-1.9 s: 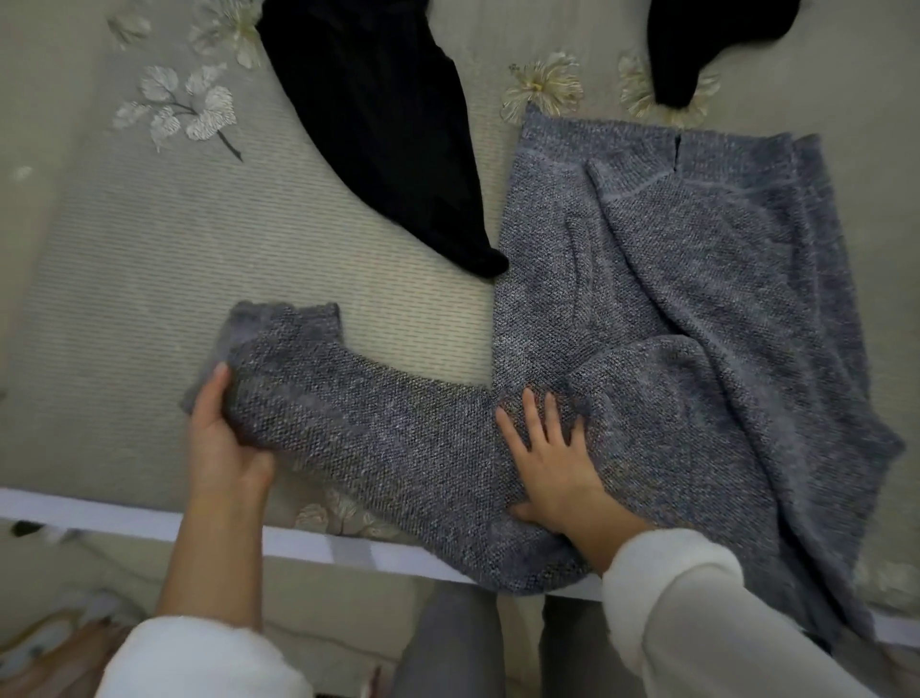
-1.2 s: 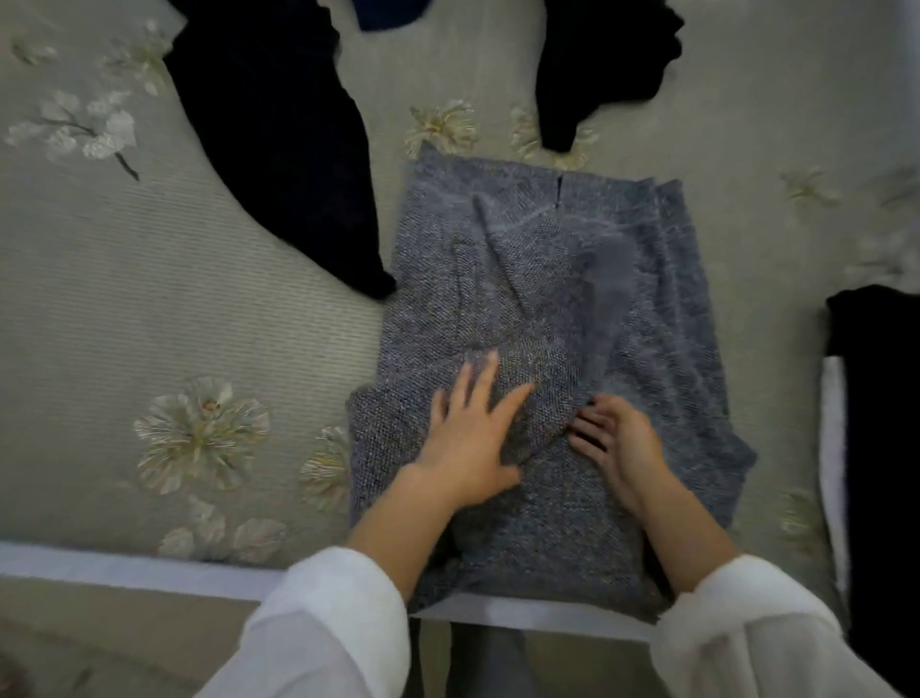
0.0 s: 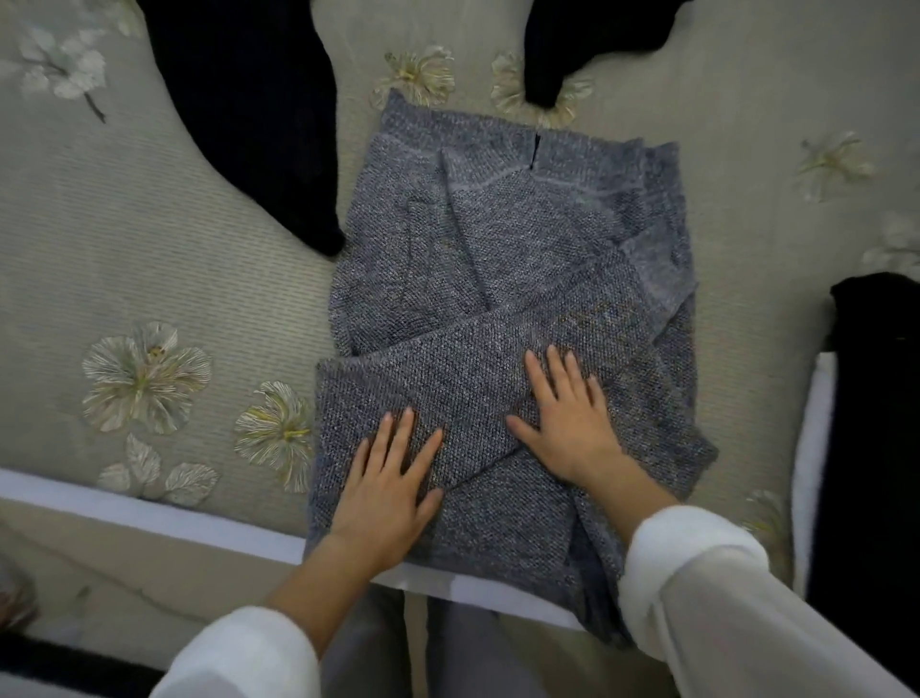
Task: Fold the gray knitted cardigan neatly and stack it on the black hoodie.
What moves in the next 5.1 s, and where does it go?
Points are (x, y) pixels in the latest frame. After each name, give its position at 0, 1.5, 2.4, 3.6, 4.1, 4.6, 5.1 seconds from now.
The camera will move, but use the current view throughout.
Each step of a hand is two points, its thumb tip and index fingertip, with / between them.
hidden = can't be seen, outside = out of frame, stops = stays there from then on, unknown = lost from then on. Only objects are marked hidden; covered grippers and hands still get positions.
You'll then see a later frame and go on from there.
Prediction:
gray knitted cardigan: (510, 360) (485, 485) (475, 376) (496, 382) (507, 410) (674, 555) outside
left hand: (443, 479)/(435, 418) (378, 655)/(418, 648) (396, 249)/(390, 253) (348, 368)/(289, 344) (359, 368)/(352, 359) (547, 408)/(542, 388) outside
right hand: (506, 411)/(531, 345) (605, 684)/(562, 659) (572, 256)/(559, 250) (638, 379)/(657, 386) (659, 445)/(670, 452) outside outside

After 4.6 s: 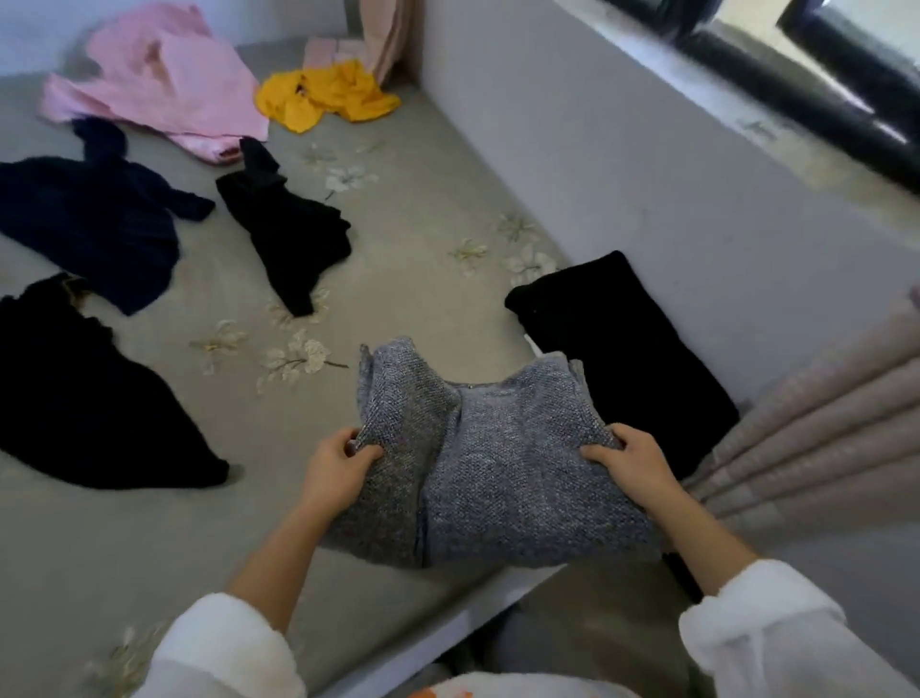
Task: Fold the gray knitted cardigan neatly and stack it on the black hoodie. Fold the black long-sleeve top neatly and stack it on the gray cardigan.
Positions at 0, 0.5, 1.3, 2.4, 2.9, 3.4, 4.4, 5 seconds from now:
gray knitted cardigan: (486, 463) (626, 351) (624, 344) (617, 358) stops
left hand: (379, 443)/(375, 438) (552, 269)/(553, 274) (623, 311)/(611, 290) (620, 309)/(614, 281) (602, 336)/(587, 314) (440, 472)/(425, 449) (63, 588)/(62, 571) (92, 508)/(99, 462)
right hand: (577, 446)/(583, 444) (724, 388)/(733, 386) (680, 379)/(714, 367) (647, 369)/(675, 344) (626, 419)/(663, 368) (499, 490)/(514, 437) (191, 510)/(203, 469) (191, 478)/(184, 449)

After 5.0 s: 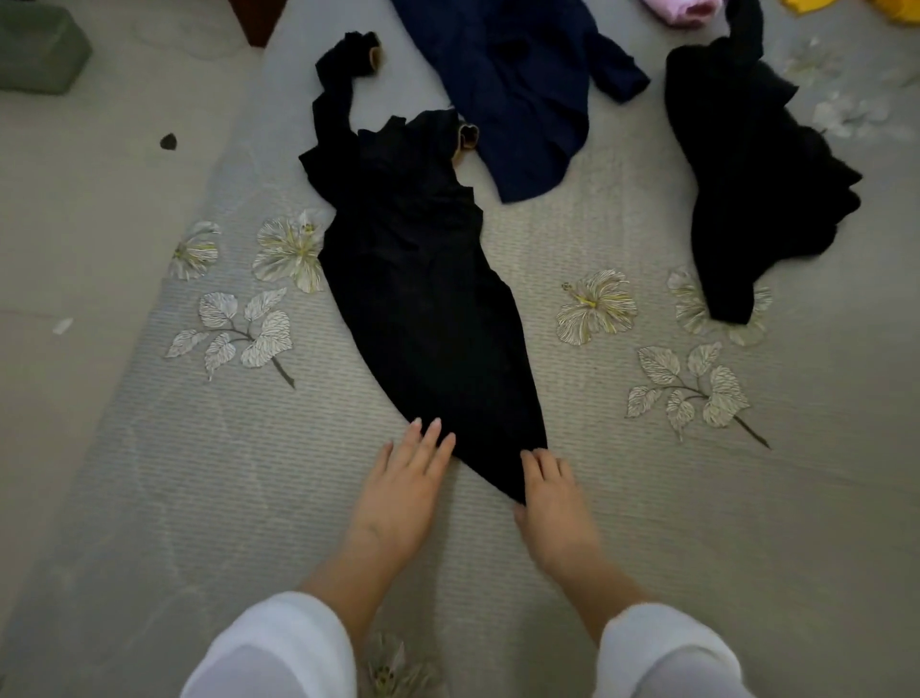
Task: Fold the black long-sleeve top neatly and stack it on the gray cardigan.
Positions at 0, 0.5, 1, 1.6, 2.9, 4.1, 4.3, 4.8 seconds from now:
black long-sleeve top with orange trim: (424, 295) (415, 346) (397, 628) outside (811, 483) (656, 619) outside outside
left hand: (419, 472)/(447, 416) (415, 522)/(429, 500) outside outside unknown
right hand: (522, 490)/(522, 439) (533, 552)/(537, 579) outside unknown

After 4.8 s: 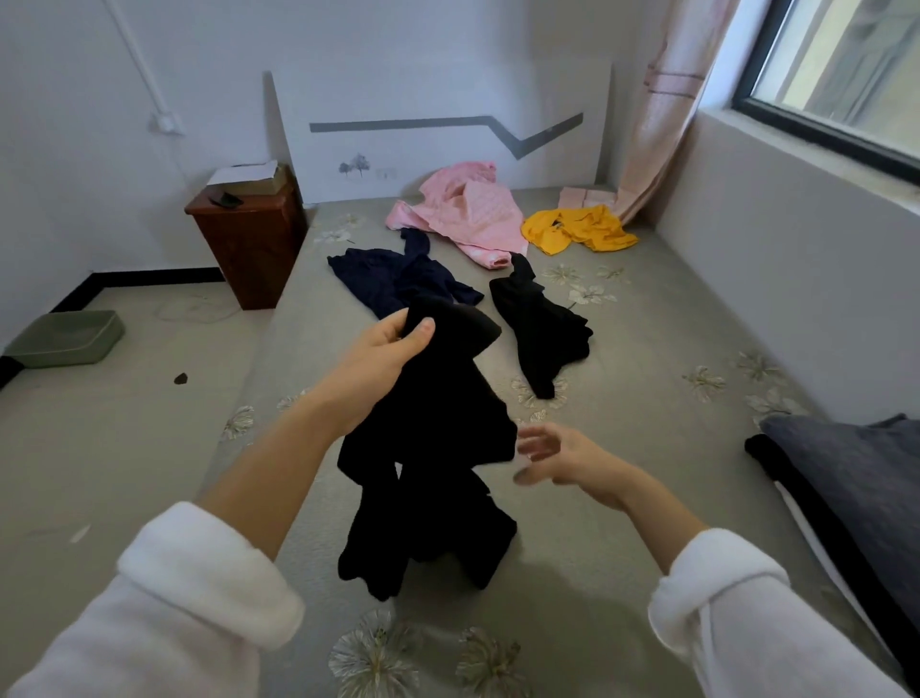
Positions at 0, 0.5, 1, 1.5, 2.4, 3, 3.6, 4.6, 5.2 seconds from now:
black long-sleeve top with orange trim: (428, 446) (429, 425) (430, 466) (446, 438) (433, 457) (451, 534) (456, 545) (447, 517) (449, 496)
left hand: (434, 318)/(456, 316) (392, 262)/(417, 252) (317, 383)/(326, 389) (252, 363)/(258, 371) (290, 523)/(298, 511) (364, 655)/(355, 635) outside (384, 430)/(375, 420) (354, 416)/(352, 417)
right hand: (516, 480)/(512, 436) (480, 460)/(469, 448) (544, 421)/(561, 412) (597, 346)/(595, 349) (568, 462)/(554, 436) (537, 604)/(537, 574) outside (488, 417)/(484, 407) (502, 404)/(506, 406)

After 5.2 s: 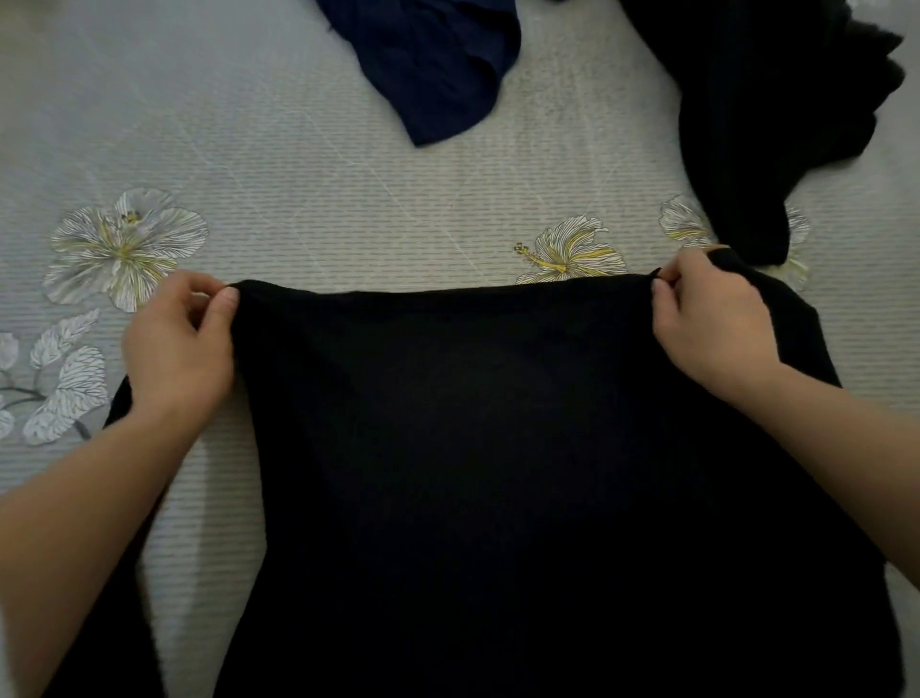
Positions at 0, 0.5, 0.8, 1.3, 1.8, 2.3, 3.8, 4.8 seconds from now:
black long-sleeve top with orange trim: (496, 533) (508, 540) (501, 524) (488, 507) (493, 555) (486, 637) outside outside
left hand: (233, 285)/(232, 288) (266, 297)/(254, 311) (204, 276)/(206, 267) (392, 358)/(379, 303) (311, 569)/(278, 509) outside outside outside
right hand: (655, 277)/(662, 283) (690, 302)/(686, 318) (706, 269)/(705, 266) (543, 331)/(547, 275) (541, 567)/(543, 486) outside/(682, 610) outside outside

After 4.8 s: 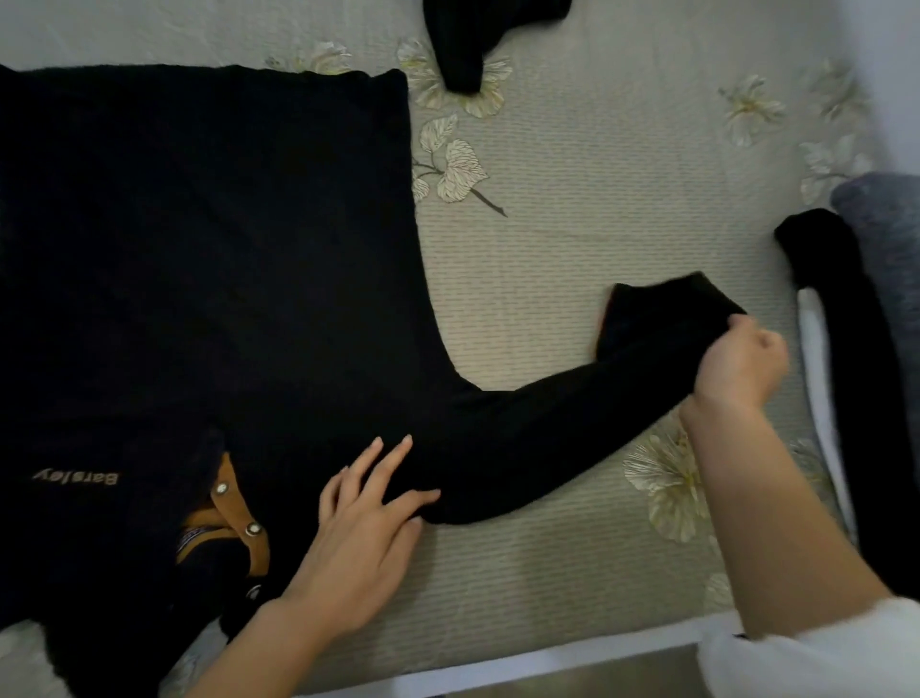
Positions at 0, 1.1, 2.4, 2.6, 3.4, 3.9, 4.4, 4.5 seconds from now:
black long-sleeve top with orange trim: (216, 345) (215, 343) (218, 362) (154, 365) (116, 379) (57, 383) (60, 381) (115, 368)
left hand: (423, 508)/(449, 481) (385, 511)/(407, 495) outside outside outside outside outside outside
right hand: (730, 318)/(731, 331) (371, 433)/(396, 378) outside outside outside outside outside (146, 235)/(174, 223)

